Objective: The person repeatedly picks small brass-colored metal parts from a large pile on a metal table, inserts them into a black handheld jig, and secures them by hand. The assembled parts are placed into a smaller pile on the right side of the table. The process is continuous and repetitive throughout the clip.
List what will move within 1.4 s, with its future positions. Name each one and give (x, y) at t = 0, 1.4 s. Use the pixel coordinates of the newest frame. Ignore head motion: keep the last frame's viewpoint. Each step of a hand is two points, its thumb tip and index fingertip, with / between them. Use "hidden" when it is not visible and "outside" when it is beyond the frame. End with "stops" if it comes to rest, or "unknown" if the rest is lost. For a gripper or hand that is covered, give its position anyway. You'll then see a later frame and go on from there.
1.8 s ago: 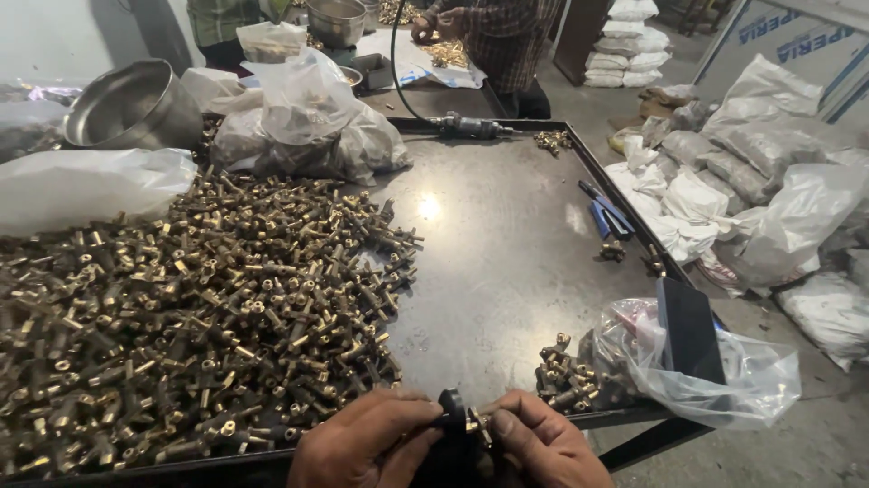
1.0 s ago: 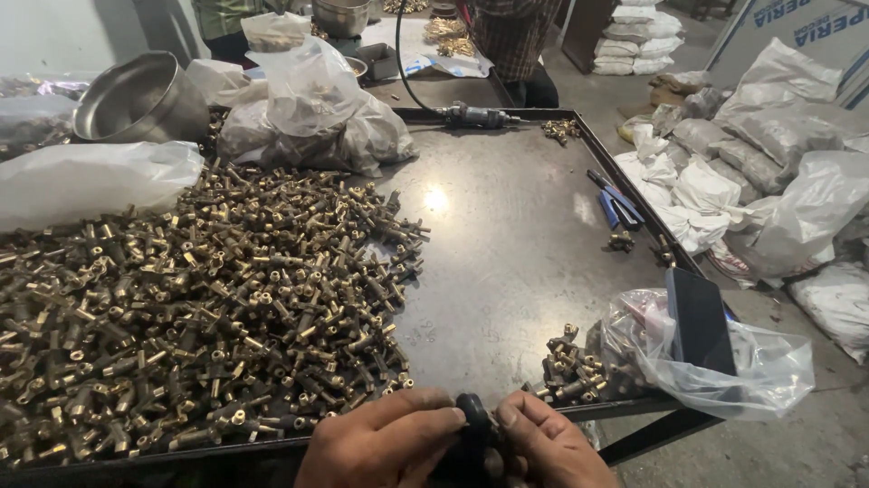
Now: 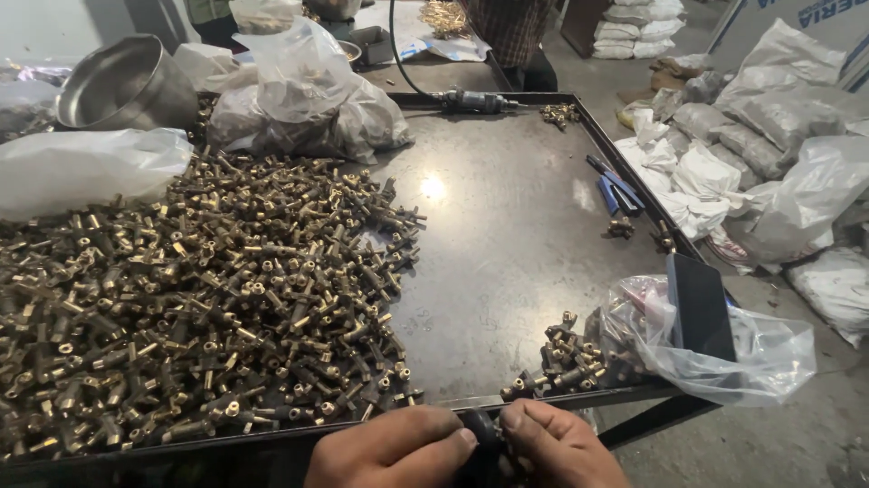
black round knob jig: (479, 431) (493, 469)
small brass valve: (505, 434) (521, 472)
left hand: (448, 457)/(459, 439) (471, 469)/(486, 465)
right hand: (516, 421)/(506, 433) (526, 468)/(520, 461)

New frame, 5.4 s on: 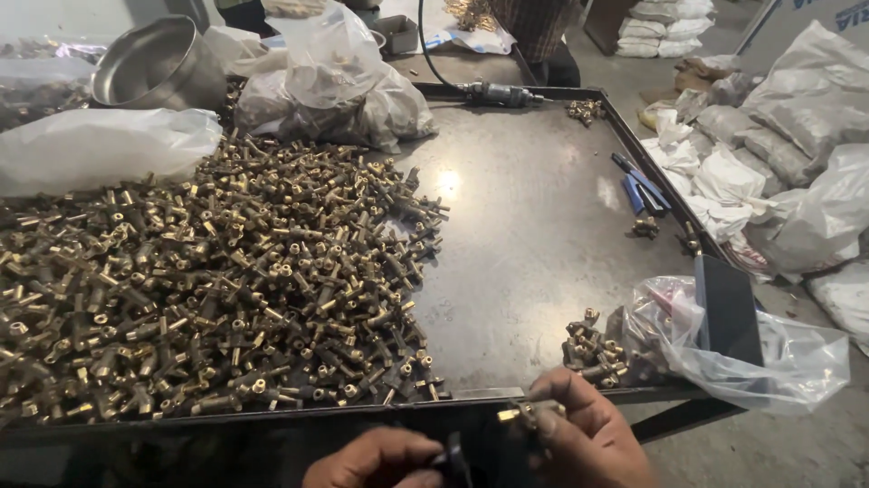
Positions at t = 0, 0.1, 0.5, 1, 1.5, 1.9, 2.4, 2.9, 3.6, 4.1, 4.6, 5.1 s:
black round knob jig: hidden (470, 451) (491, 445) (484, 454) (427, 432) (427, 446) (463, 457) (498, 404) (490, 434) (439, 411) (458, 429) (488, 430)
small brass valve: (531, 413) (520, 426) (525, 442) (514, 456) (560, 401) hidden hidden hidden hidden hidden hidden hidden
small brass valve: hidden hidden hidden hidden hidden hidden (552, 312) (527, 401) (519, 434) (567, 390) hidden hidden
small brass valve: hidden hidden hidden hidden hidden hidden hidden hidden hidden hidden (575, 352) (560, 340)
right hand: (544, 416)/(535, 395) (534, 431)/(528, 412) (534, 455)/(530, 435) (520, 473)/(522, 450) (561, 387)/(547, 384) (570, 304)/(559, 271) (569, 328)/(563, 317) (548, 407)/(523, 402) (519, 454)/(510, 426) (565, 381)/(550, 384) (556, 366)/(574, 350) (555, 351)/(564, 346)

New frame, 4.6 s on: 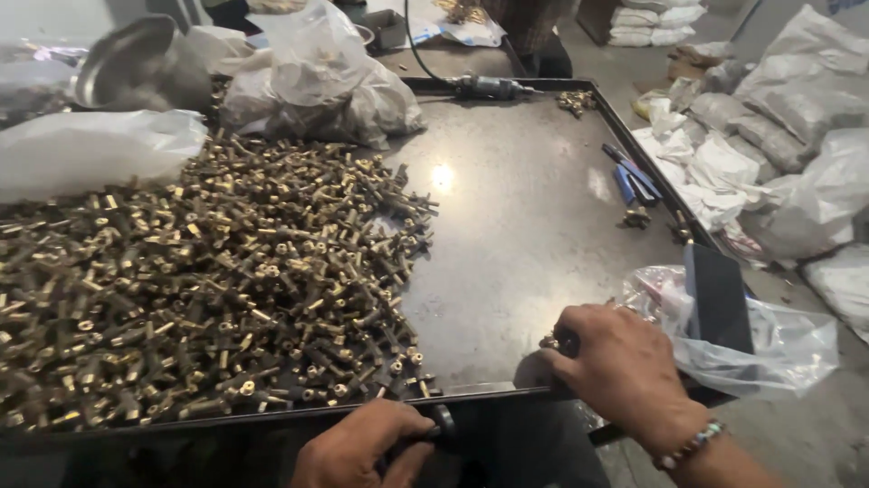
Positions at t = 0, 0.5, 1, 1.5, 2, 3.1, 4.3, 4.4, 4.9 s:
black round knob jig: (444, 423) (473, 423) (473, 401) (478, 444) (497, 435) (445, 440) (516, 401) (510, 391) (507, 418)
small brass valve: (557, 343) (544, 332) (516, 396) (501, 440) (520, 436) (426, 304) stops
small brass valve: hidden hidden hidden hidden hidden hidden (537, 368) (536, 375) (538, 421)
left hand: (426, 448)/(421, 417) (450, 454)/(447, 427) (451, 425)/(450, 401) (457, 441)/(460, 430) (464, 464)/(474, 444) (429, 462)/(422, 435) outside/(486, 460) (487, 462)/(486, 436) (483, 435)/(485, 403)
right hand: (541, 358)/(559, 341) (540, 343)/(549, 337) (536, 403)/(521, 386) (528, 460)/(519, 433) (529, 435)/(520, 434) (571, 337)/(557, 317) (556, 384)/(558, 350) (555, 391)/(554, 357) (548, 440)/(541, 407)

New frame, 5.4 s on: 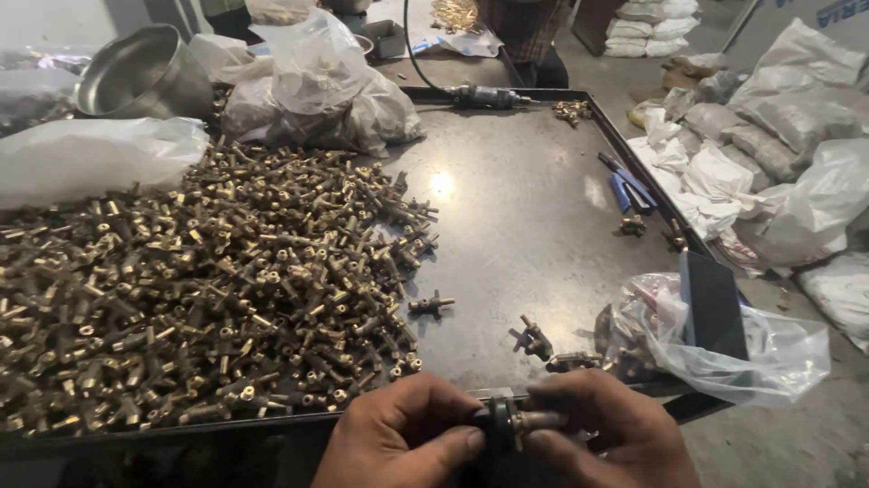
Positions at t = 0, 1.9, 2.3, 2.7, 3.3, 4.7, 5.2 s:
black round knob jig: (497, 427) hidden hidden hidden (415, 468) hidden hidden
small brass valve: (532, 422) (531, 196) hidden hidden hidden hidden hidden
small brass valve: (531, 338) (531, 338) (534, 328) (536, 334) (497, 463) outside outside
right hand: (535, 443)/(536, 406) (549, 253)/(566, 230) (512, 338)/(514, 322) (530, 352)/(535, 323) (521, 486)/(515, 449) outside/(503, 482) outside

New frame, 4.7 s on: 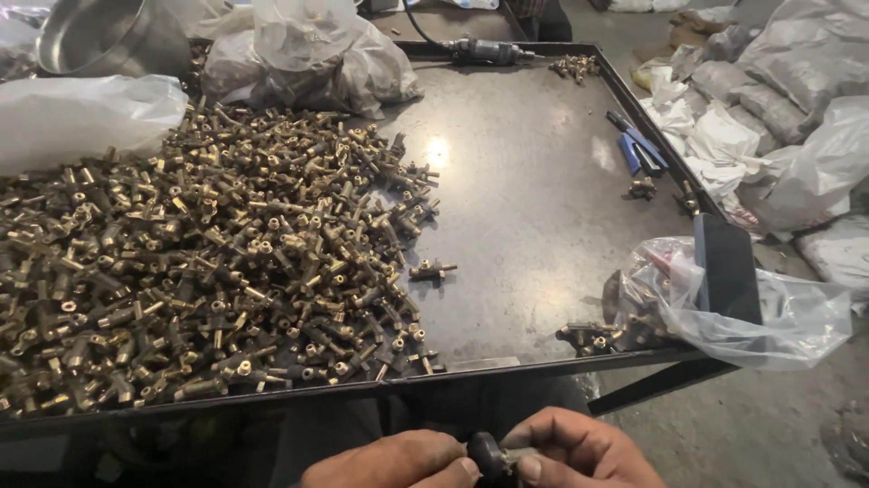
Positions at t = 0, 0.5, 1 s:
small brass valve: (516, 458) (519, 470) (498, 477)
right hand: (527, 462)/(512, 445) (526, 474)/(515, 461) (543, 486)/(533, 468)

